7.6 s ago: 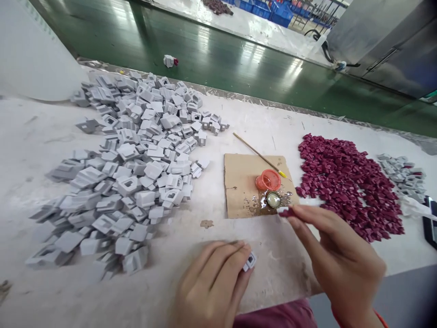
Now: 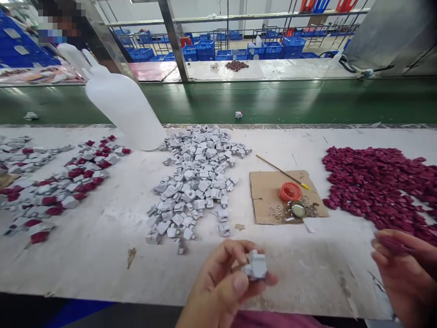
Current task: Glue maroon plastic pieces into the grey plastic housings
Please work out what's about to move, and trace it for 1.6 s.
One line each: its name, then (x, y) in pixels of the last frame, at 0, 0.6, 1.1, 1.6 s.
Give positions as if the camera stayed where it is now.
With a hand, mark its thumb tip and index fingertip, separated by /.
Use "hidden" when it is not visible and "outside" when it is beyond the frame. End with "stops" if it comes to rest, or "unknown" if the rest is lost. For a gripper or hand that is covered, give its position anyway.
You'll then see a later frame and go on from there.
grey plastic housing: (256, 265) (276, 263) (287, 262) (284, 261)
maroon plastic piece: hidden (317, 212) (300, 205) (298, 257)

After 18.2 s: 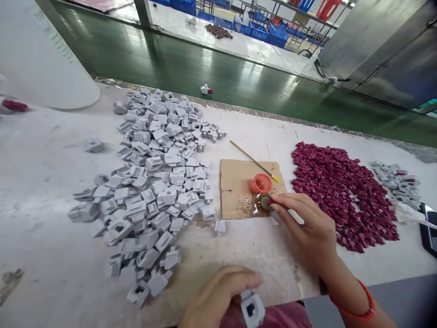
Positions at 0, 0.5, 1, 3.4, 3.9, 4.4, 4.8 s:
grey plastic housing: hidden (254, 291) (248, 271) (220, 84) stops
maroon plastic piece: (271, 200) (270, 201) (268, 273) (224, 85) stops
grey plastic housing: hidden hidden hidden (236, 266) (253, 266) (250, 248) (249, 246)
maroon plastic piece: hidden hidden hidden (306, 218) (273, 202) (272, 201) (269, 239)
right hand: (277, 205)/(271, 200) (275, 206)/(271, 202) (278, 277)/(278, 275) (316, 226)/(313, 216) (280, 206)/(274, 204) (277, 206)/(272, 203) (278, 241)/(275, 235)

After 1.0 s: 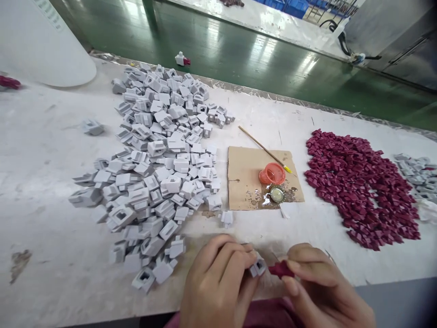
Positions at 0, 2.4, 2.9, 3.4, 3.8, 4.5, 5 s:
grey plastic housing: (257, 265) (232, 51) stops
maroon plastic piece: (280, 270) (237, 53) stops
grey plastic housing: hidden (245, 259) (262, 260) (259, 241) (257, 238) (253, 239) (257, 241)
maroon plastic piece: hidden (324, 213) (287, 195) (284, 193) (281, 233) (259, 237) (263, 240)
left hand: (250, 262)/(257, 264) (242, 274)/(254, 269) (263, 267)/(267, 257) (255, 245)/(261, 234) (255, 247)/(258, 236) (253, 240)/(260, 236) (257, 241)/(262, 237)
right hand: (289, 272)/(291, 273) (335, 222)/(333, 211) (294, 199)/(288, 196) (290, 198)/(285, 195) (291, 236)/(290, 230) (271, 248)/(261, 248) (279, 254)/(269, 252)

